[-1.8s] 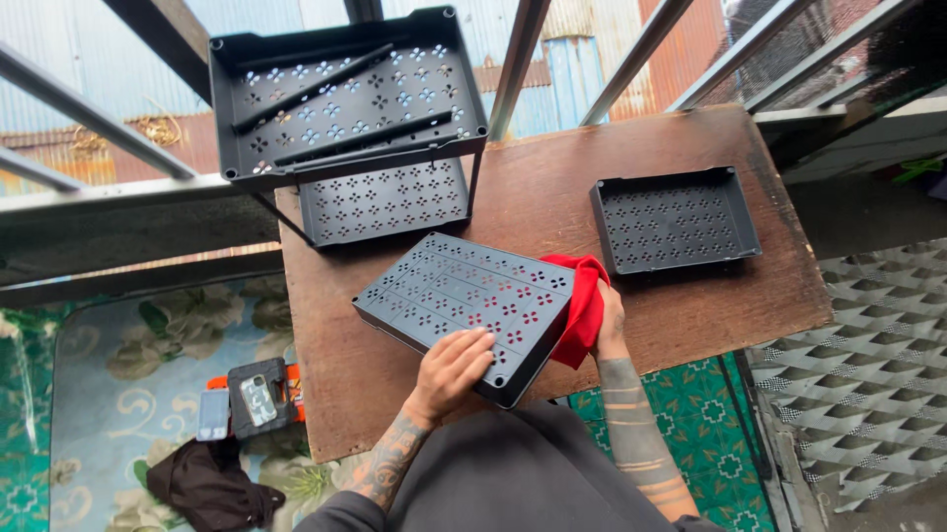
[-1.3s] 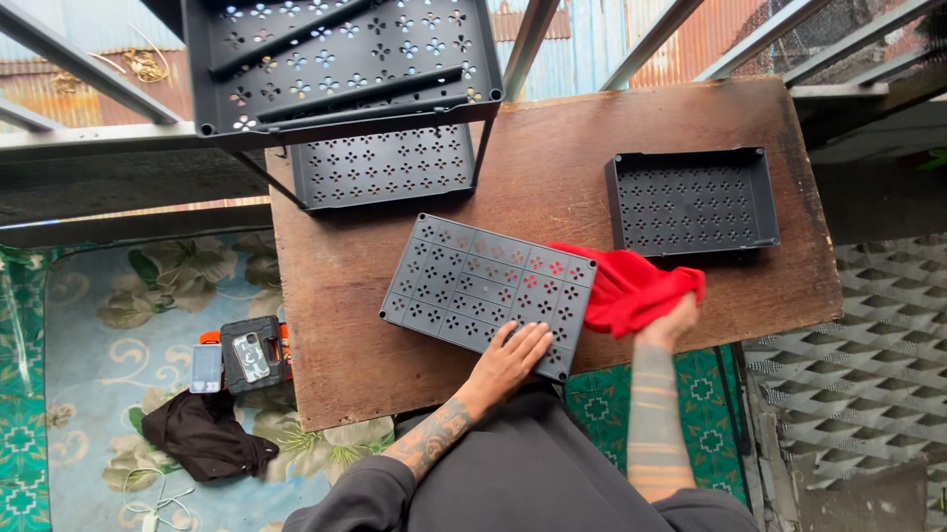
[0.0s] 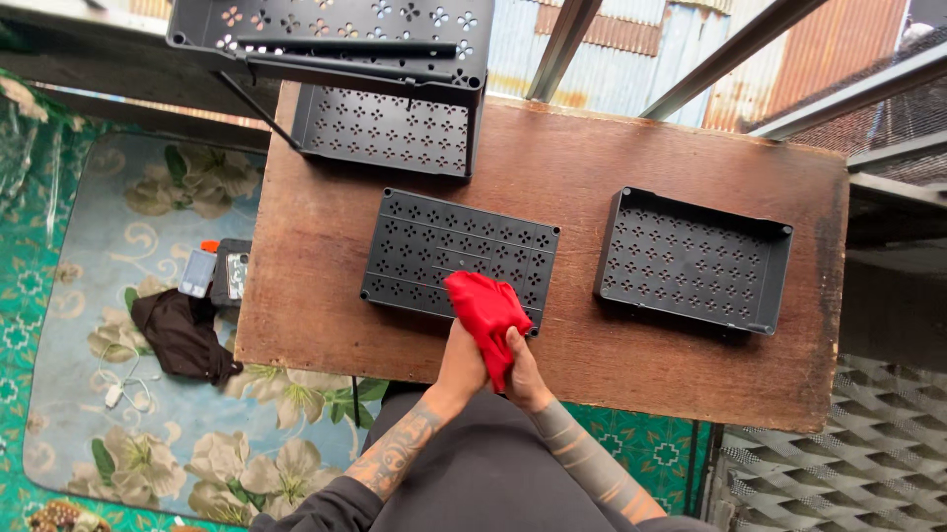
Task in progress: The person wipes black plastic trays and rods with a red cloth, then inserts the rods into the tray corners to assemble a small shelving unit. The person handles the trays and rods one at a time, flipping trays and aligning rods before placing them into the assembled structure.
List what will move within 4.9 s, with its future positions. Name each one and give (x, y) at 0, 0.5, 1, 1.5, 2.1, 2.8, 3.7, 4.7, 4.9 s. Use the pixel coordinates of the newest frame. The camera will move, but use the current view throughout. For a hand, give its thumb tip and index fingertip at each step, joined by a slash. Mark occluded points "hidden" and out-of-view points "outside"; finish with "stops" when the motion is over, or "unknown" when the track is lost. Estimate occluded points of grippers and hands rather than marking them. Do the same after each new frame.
red cloth: (487, 315) (550, 285) (426, 271) (394, 261) (416, 245) (482, 224) (442, 236) (518, 264) (380, 265)
left hand: (505, 343)/(504, 322) (377, 274)/(379, 235) (378, 294)/(383, 240) (372, 293)/(387, 246) (373, 300)/(383, 245) (375, 305)/(385, 255) (374, 307)/(387, 255) (376, 291)/(382, 235) (377, 286)/(389, 247)
right hand: (514, 329)/(492, 310) (521, 292)/(536, 266) (397, 286)/(404, 256) (360, 270)/(369, 242) (391, 258)/(398, 234) (470, 227)/(474, 206) (413, 249)/(423, 227) (494, 281)/(497, 262) (374, 293)/(364, 274)

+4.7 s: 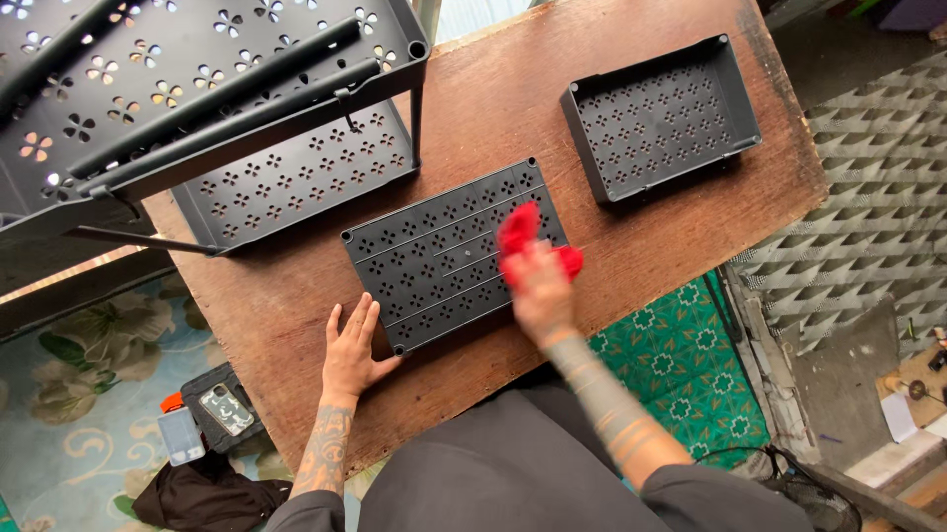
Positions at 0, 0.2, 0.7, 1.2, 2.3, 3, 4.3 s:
red cloth: (530, 248) (396, 335) (454, 294) (504, 236) (499, 204) (410, 264) (409, 350)
left hand: (400, 358)/(374, 303) (396, 353)/(390, 311) (405, 366)/(383, 309) (410, 368)/(388, 315) (405, 371)/(383, 318) (407, 370)/(385, 315) (390, 369)/(384, 331)
right hand: (517, 278)/(509, 259) (409, 366)/(389, 356) (425, 348)/(404, 335) (473, 295)/(460, 278) (504, 237)/(492, 217) (418, 318)/(401, 292) (432, 391)/(408, 379)

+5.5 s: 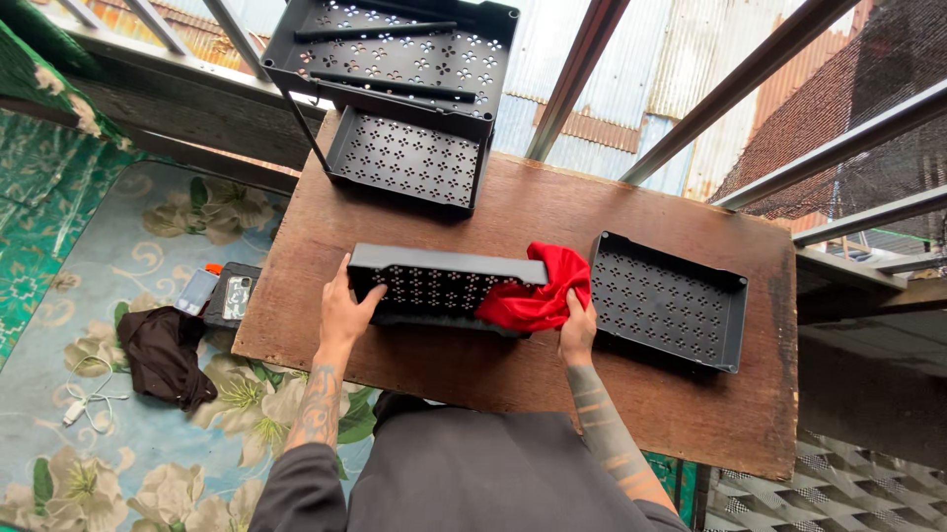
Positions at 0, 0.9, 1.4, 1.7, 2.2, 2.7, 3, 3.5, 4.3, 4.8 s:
red cloth: (542, 290) (558, 316) (452, 264) (479, 243) (505, 284) (509, 254) (514, 254) (589, 293) (585, 288) (649, 243)
black plastic rod: (392, 86) (392, 86) (392, 86) (392, 86) (446, 120) (460, 75) (524, 245) (572, 302) (609, 272) (609, 279)
left hand: (381, 289)/(346, 254) (383, 257)/(374, 230) (446, 270)/(446, 226) (439, 245)/(465, 196) (422, 114)/(430, 115) (422, 88)/(424, 87) (474, 276)/(486, 268) (533, 325)/(536, 318) (556, 316)/(560, 336) (553, 320)/(559, 334)
right hand: (574, 290)/(573, 276) (595, 304)/(592, 292) (461, 263)/(479, 221) (483, 240)/(481, 218) (511, 277)/(523, 262) (510, 249)/(523, 228) (529, 240)/(528, 222) (607, 270)/(590, 267) (614, 257)/(616, 235) (642, 240)/(626, 234)

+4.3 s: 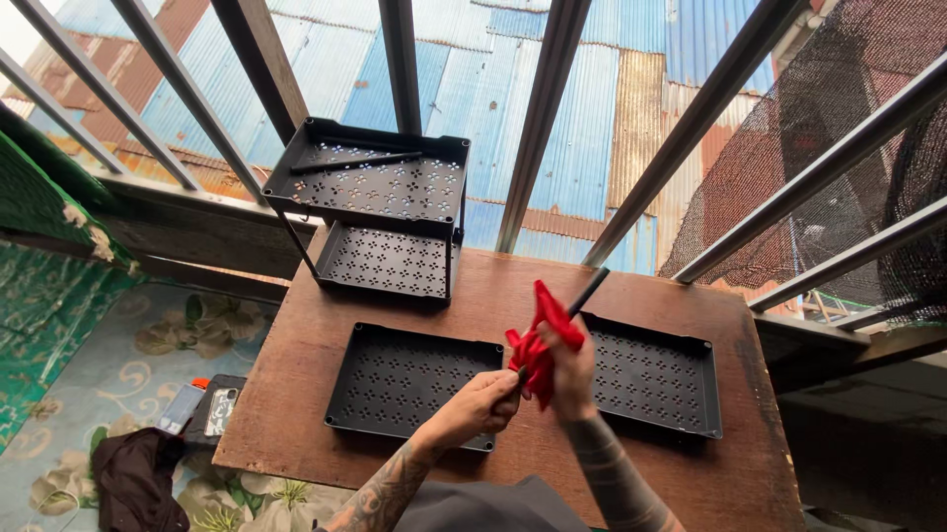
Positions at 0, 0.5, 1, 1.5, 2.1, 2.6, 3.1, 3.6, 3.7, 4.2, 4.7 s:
red cloth: (540, 343) (590, 296) (479, 375) (484, 373) (480, 365) (578, 301) (546, 325) (586, 328) (591, 325) (543, 343) (472, 384)
black plastic rod: (559, 327) (561, 330) (485, 362) (485, 376) (482, 364) (548, 340) (550, 325) (548, 356) (554, 357) (555, 330) (441, 334)
left hand: (520, 375)/(526, 395) (519, 381)/(525, 395) (468, 320)/(477, 303) (472, 313)/(479, 306) (462, 306)/(474, 295) (515, 378)/(523, 395) (522, 370)/(518, 393) (525, 389)/(514, 393) (525, 392)/(521, 409) (526, 385)/(521, 378) (424, 298)/(421, 292)
right hand: (561, 313)/(562, 294) (582, 295)/(569, 292) (474, 376)/(495, 312) (469, 385)/(481, 321) (467, 374)/(477, 311) (579, 291)/(599, 264) (571, 299)/(574, 295) (587, 309)/(581, 314) (594, 308)/(586, 313) (547, 333)/(560, 318) (469, 406)/(469, 335)

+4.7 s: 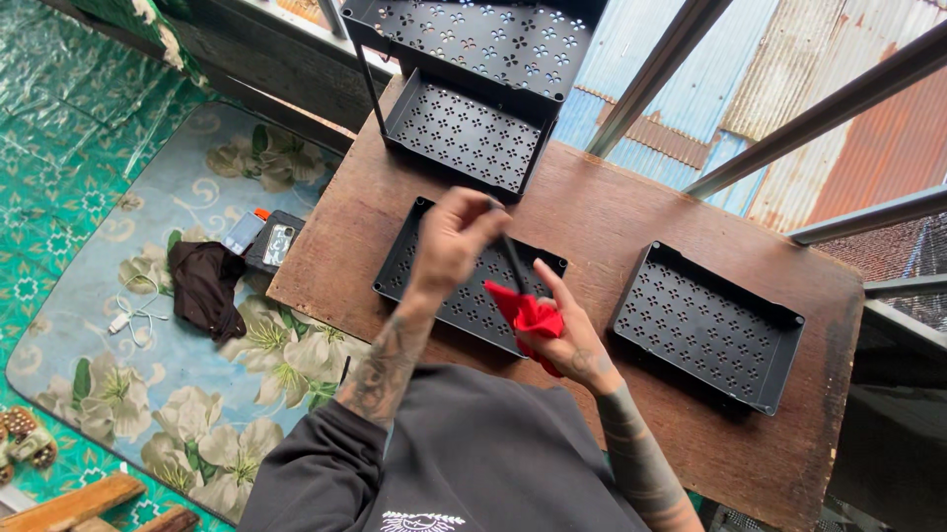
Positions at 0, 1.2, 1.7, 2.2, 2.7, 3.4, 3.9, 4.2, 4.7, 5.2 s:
red cloth: (528, 318) (576, 366) stops
black plastic rod: (512, 259) (539, 252) (586, 265) (589, 251) (571, 264) (576, 235) (574, 245) (583, 252) (579, 237) (579, 248)
left hand: (498, 213)/(496, 205) (521, 227)/(528, 214) (574, 266)/(588, 241) (534, 285)/(539, 268) (541, 286)/(539, 272) (536, 288)/(545, 280) stops
right hand: (518, 337)/(536, 265) (553, 372)/(572, 344) (575, 275)/(578, 271) (577, 255)/(578, 248) (557, 264)/(561, 255) (581, 241)/(568, 261) (577, 249)/(581, 266) (584, 247)/(578, 271) (578, 240)/(581, 258) (578, 241)/(571, 261)

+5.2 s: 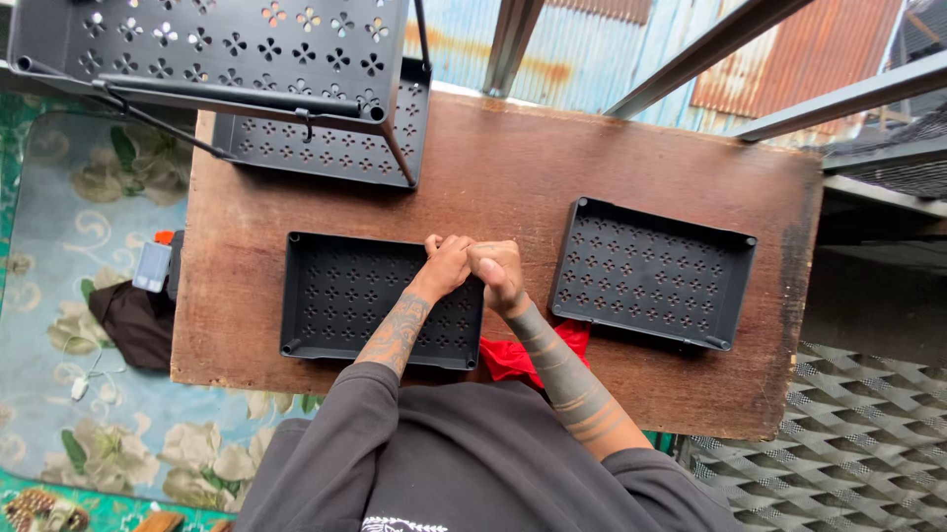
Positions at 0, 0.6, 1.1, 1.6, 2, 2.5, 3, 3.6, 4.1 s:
red cloth: (530, 356) (549, 353) (513, 422) (446, 390) (370, 310) (365, 308) (363, 289) (320, 309) (371, 351)
black plastic rod: (487, 263) (492, 284) stops
black plastic rod: outside outside outside outside outside outside outside (214, 72) (345, 352)
left hand: (473, 258)/(480, 252) (493, 350)/(506, 324) (514, 419)/(526, 385) (435, 391)/(429, 367) (302, 376)/(296, 295) (211, 25)/outside (247, 30)/outside (163, 132)/(168, 124) (291, 385)/(304, 382)
right hand: (481, 261)/(486, 269) (543, 376)/(540, 343) (510, 427)/(511, 408) (463, 410)/(438, 331) (366, 302)/(374, 265) (358, 306)/(377, 274) (357, 284)/(379, 255) (324, 303)/(343, 259) (383, 330)/(388, 305)

